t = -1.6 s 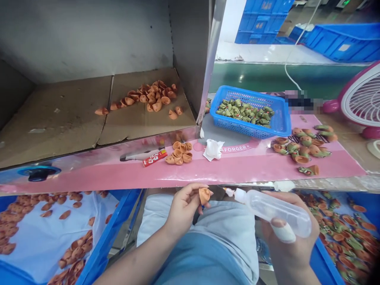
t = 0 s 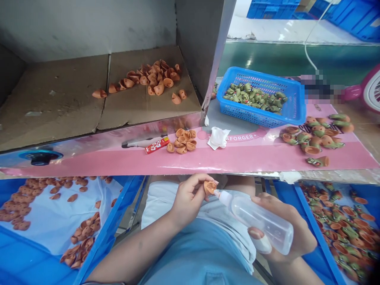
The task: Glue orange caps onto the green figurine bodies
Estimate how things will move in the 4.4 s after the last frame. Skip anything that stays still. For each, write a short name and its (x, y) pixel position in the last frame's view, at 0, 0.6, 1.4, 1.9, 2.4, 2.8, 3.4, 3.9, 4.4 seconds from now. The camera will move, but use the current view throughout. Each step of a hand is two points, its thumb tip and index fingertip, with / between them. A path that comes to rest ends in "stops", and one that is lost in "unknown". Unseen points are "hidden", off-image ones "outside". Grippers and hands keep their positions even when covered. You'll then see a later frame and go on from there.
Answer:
clear plastic glue bottle: (258, 219) (258, 218) (259, 213) (257, 212) (251, 213) (254, 212) (261, 217) (255, 216) (260, 211)
right hand: (247, 224)/(263, 199) (247, 221)/(259, 197) (248, 215)/(264, 197) (245, 214)/(262, 195) (243, 216)/(253, 196) (246, 215)/(255, 196) (251, 221)/(271, 200) (245, 222)/(257, 198) (253, 219)/(262, 197)

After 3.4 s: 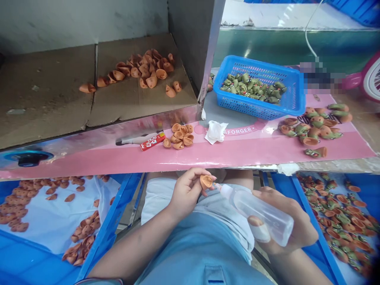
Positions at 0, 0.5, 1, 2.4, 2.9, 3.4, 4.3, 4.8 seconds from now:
clear plastic glue bottle: (260, 212) (254, 212) (259, 206) (240, 125) stops
orange cap: (207, 182) (207, 183) (204, 177) hidden (176, 153) (193, 164) (207, 182) (207, 180)
green figurine body: hidden hidden hidden hidden (258, 65) (249, 91) (217, 181) (216, 181)
right hand: (249, 215)/(271, 195) (244, 218)/(256, 193) (252, 214)/(261, 191) (244, 64)/(247, 64) (253, 65)/(263, 62) unknown

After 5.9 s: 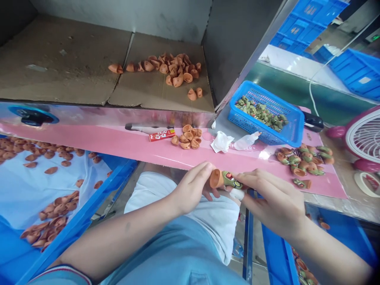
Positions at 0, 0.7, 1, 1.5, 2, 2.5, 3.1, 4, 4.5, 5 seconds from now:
orange cap: (216, 179) (219, 181) (219, 180) (217, 175) (221, 170) (219, 170) (220, 172) (220, 175) (221, 175) (267, 152)
green figurine body: (231, 180) (233, 184) (232, 181) (229, 178) (232, 172) (232, 178) (231, 181) (234, 186) (230, 180) (273, 158)
left hand: (214, 166)/(222, 178) (220, 167)/(224, 186) (219, 167)/(223, 183) (218, 163)/(224, 176) (212, 175)/(216, 168) (217, 171)/(216, 169) (221, 175)/(217, 169) (218, 186)/(215, 169) (214, 171)/(214, 181) (167, 140)/(165, 135)
right hand: (235, 188)/(235, 181) (233, 190)/(234, 183) (232, 189)/(233, 182) (228, 186)/(229, 178) (230, 174)/(231, 174) (233, 185)/(230, 176) (230, 188)/(232, 185) (229, 193)/(229, 185) (229, 180)/(228, 186) (272, 162)/(274, 159)

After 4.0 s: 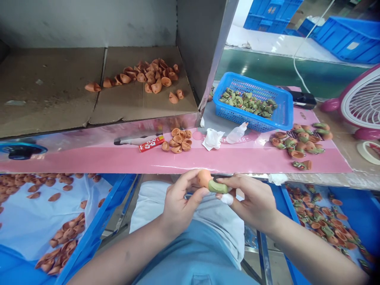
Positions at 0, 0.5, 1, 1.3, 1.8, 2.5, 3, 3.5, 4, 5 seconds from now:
clear plastic glue bottle: (236, 134) (236, 134) (236, 134) (236, 134) (240, 137) (257, 200) (247, 197) (244, 197) (244, 199) (245, 196)
orange cap: (204, 178) (207, 177) (260, 141) (264, 138) stops
green figurine body: (218, 187) (217, 180) (267, 146) (267, 144) stops
orange cap: hidden hidden hidden hidden (183, 171) (198, 177) (199, 179) (198, 179) (199, 178) (197, 175)
left hand: (207, 188)/(204, 171) (203, 172)/(206, 182) (155, 149)/(154, 144) (162, 145)/(164, 144) (186, 168)/(183, 165) (200, 173)/(200, 171) (200, 175)/(200, 173) (201, 175)/(200, 173) (200, 174)/(199, 172) (197, 173)/(197, 170)
right hand: (221, 193)/(219, 184) (220, 179)/(222, 184) (267, 150)/(270, 147) (247, 148)/(259, 137) (237, 144)/(238, 138) (253, 207)/(256, 182) (240, 201)/(247, 180) (238, 201)/(242, 182) (239, 204)/(244, 185) (240, 198)/(245, 182)

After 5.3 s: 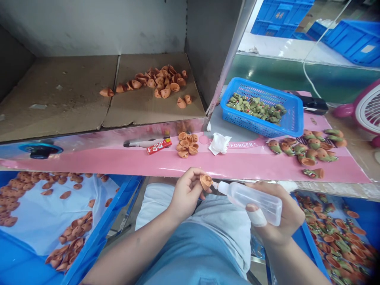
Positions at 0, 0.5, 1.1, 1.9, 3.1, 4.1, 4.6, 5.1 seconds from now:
clear plastic glue bottle: (252, 201) (258, 200) (258, 203) (252, 203) (251, 198) (240, 140) stops
orange cap: (206, 182) (206, 182) (205, 181) (206, 182) (204, 178) hidden hidden (205, 166)
right hand: (247, 204)/(252, 188) (249, 203)/(258, 186) (251, 205)/(258, 189) (247, 205)/(254, 188) (245, 198)/(249, 188) (239, 151)/(242, 137) (255, 91)/(256, 91) (255, 143)/(248, 133)

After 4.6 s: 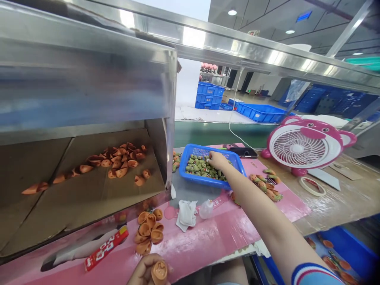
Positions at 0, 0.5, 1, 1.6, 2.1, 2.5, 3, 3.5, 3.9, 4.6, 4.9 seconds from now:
orange cap: hidden (169, 281) outside outside outside outside outside outside outside outside outside
green figurine body: hidden (204, 235) outside outside outside outside outside outside outside outside outside
right hand: (207, 155)/(209, 154) (212, 234)/(201, 226) outside outside outside outside outside outside outside outside/(185, 281) outside

